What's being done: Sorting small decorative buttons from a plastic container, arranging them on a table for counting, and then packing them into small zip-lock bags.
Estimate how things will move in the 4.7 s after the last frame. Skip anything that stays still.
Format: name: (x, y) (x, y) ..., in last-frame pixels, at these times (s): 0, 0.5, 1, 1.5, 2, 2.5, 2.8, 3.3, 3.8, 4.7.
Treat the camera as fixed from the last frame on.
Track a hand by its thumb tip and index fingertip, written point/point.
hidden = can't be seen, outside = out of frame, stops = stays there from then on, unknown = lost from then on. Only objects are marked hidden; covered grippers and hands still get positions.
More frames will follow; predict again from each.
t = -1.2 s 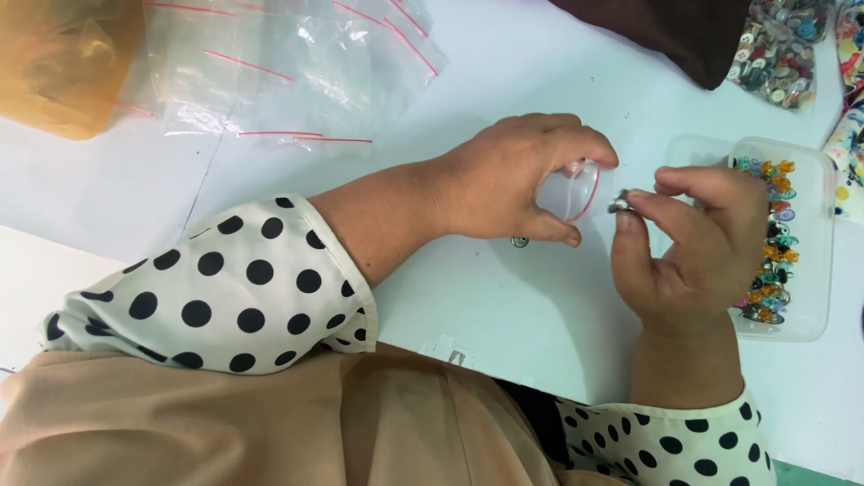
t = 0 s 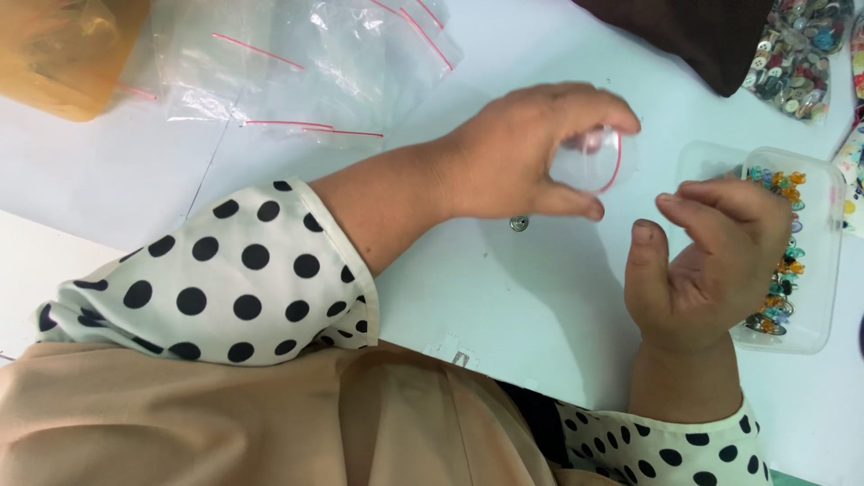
small zip-lock bag of silver buttons: (589, 158) (578, 107) (588, 115) (567, 68) (630, 81) (615, 89) (618, 97) (602, 131) (578, 142) (548, 157)
silver button: (518, 223) (541, 174) (575, 104) hidden hidden hidden hidden hidden hidden hidden
left hand: (597, 219)/(628, 134) (595, 170)/(615, 75) (596, 173)/(621, 80) (606, 115)/(582, 29) (592, 141)/(605, 108) (591, 141)/(597, 123) (598, 136)/(600, 123) (581, 120)/(591, 126) (556, 131)/(570, 117) (546, 128)/(555, 119)
right hand: (654, 220)/(670, 201) (532, 230)/(504, 236) (645, 82)/(623, 93) (527, 145)/(574, 117) (618, 125)/(637, 101) (594, 152)/(636, 120) (606, 152)/(633, 120) (612, 137)/(614, 131) (605, 137)/(611, 137) (586, 151)/(589, 149)

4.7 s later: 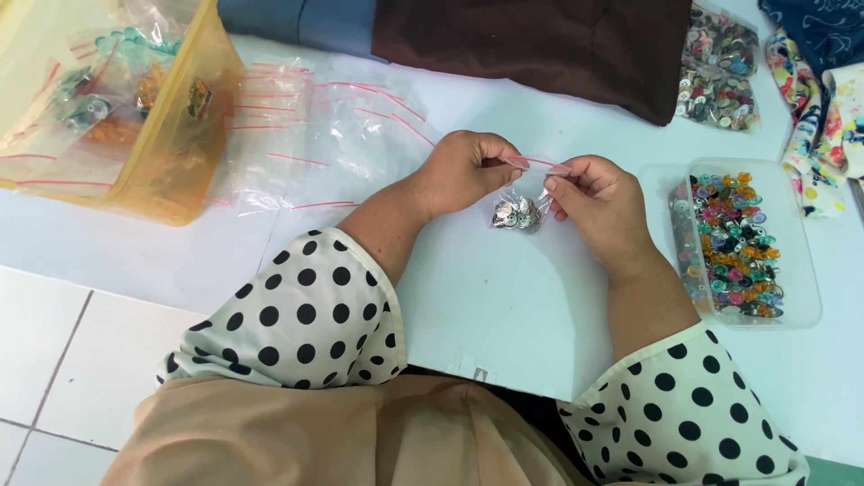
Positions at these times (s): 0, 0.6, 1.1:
left hand: (516, 172)/(522, 164) (522, 169)/(526, 172) (524, 180)/(526, 187)

